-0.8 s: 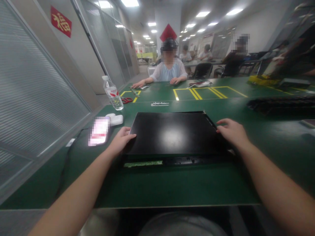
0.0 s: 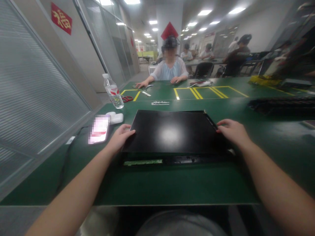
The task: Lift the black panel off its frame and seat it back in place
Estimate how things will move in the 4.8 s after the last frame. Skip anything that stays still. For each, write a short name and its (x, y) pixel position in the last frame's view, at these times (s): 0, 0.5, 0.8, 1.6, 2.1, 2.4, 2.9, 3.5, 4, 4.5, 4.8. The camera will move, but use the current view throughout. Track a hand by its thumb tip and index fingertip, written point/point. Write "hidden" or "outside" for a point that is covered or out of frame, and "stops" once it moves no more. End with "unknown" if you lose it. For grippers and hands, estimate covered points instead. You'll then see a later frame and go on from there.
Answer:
left hand: (137, 132)/(133, 128) (137, 131)/(132, 130) (138, 135)/(133, 135) (140, 138)/(134, 137) (139, 137)/(134, 137) (139, 138)/(134, 137) (138, 138)/(134, 136) (142, 152)/(145, 136) (139, 158)/(149, 139) stops

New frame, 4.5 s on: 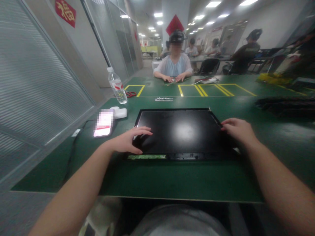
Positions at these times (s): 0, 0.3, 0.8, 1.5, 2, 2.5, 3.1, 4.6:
left hand: (141, 153)/(151, 135) (141, 152)/(152, 136) (141, 152)/(152, 137) (138, 152)/(149, 147) (138, 152)/(150, 146) (138, 152)/(150, 146) (137, 152)/(148, 148) (134, 131)/(138, 129)

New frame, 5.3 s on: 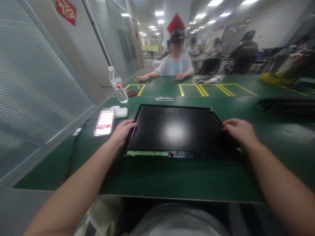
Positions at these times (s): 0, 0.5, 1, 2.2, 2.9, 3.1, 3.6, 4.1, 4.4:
black flat display panel: (178, 128) (177, 129) (178, 129) (176, 129) (178, 127) (179, 126) (179, 124) (178, 123) (177, 120)
left hand: (138, 125)/(137, 121) (141, 122)/(137, 117) (140, 125)/(140, 119) (144, 127)/(141, 120) (143, 125)/(139, 117) (143, 126)/(138, 117) (144, 126)/(137, 117) (144, 129)/(137, 115) (142, 126)/(134, 109)
right hand: (226, 127)/(222, 126) (225, 127)/(222, 126) (226, 126)/(222, 126) (226, 126)/(222, 126) (225, 126)/(223, 125) (223, 126)/(222, 126) (222, 124)/(222, 121) (219, 123)/(217, 112) (217, 123)/(217, 112)

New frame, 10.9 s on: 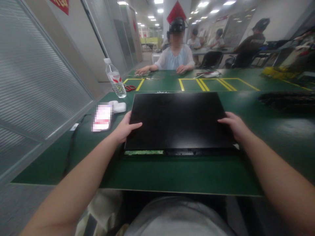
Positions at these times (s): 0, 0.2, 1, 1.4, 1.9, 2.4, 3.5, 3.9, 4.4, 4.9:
right hand: (216, 121)/(218, 115) (216, 120)/(218, 115) (216, 121)/(218, 115) (216, 120)/(219, 114) (216, 121)/(219, 114) (216, 120)/(219, 114) (216, 120)/(219, 114) (216, 121)/(219, 114) (217, 120)/(218, 115) (225, 124)/(222, 118)

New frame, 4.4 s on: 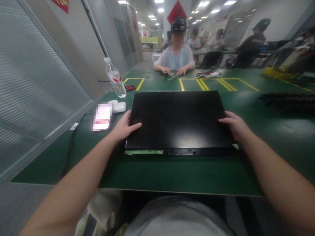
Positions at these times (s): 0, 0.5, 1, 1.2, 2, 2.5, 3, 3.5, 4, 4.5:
black flat display panel: (178, 119) (179, 119) (177, 121) (176, 123) (172, 122) (173, 123) (173, 123) (175, 125) (176, 125) (177, 127)
left hand: (143, 124)/(139, 112) (144, 124)/(140, 113) (142, 126)/(138, 112) (142, 126)/(138, 115) (133, 117)/(133, 112) (134, 118)/(133, 113) (135, 118)/(134, 114) (139, 120)/(137, 117) (140, 121)/(139, 116) (141, 125)/(138, 120)
right hand: (217, 120)/(218, 115) (225, 124)/(222, 118) (223, 122)/(224, 111) (224, 121)/(225, 111) (219, 121)/(218, 116) (219, 120)/(220, 117) (219, 121)/(221, 118) (220, 121)/(222, 120) (220, 122)/(221, 121) (219, 124)/(219, 123)

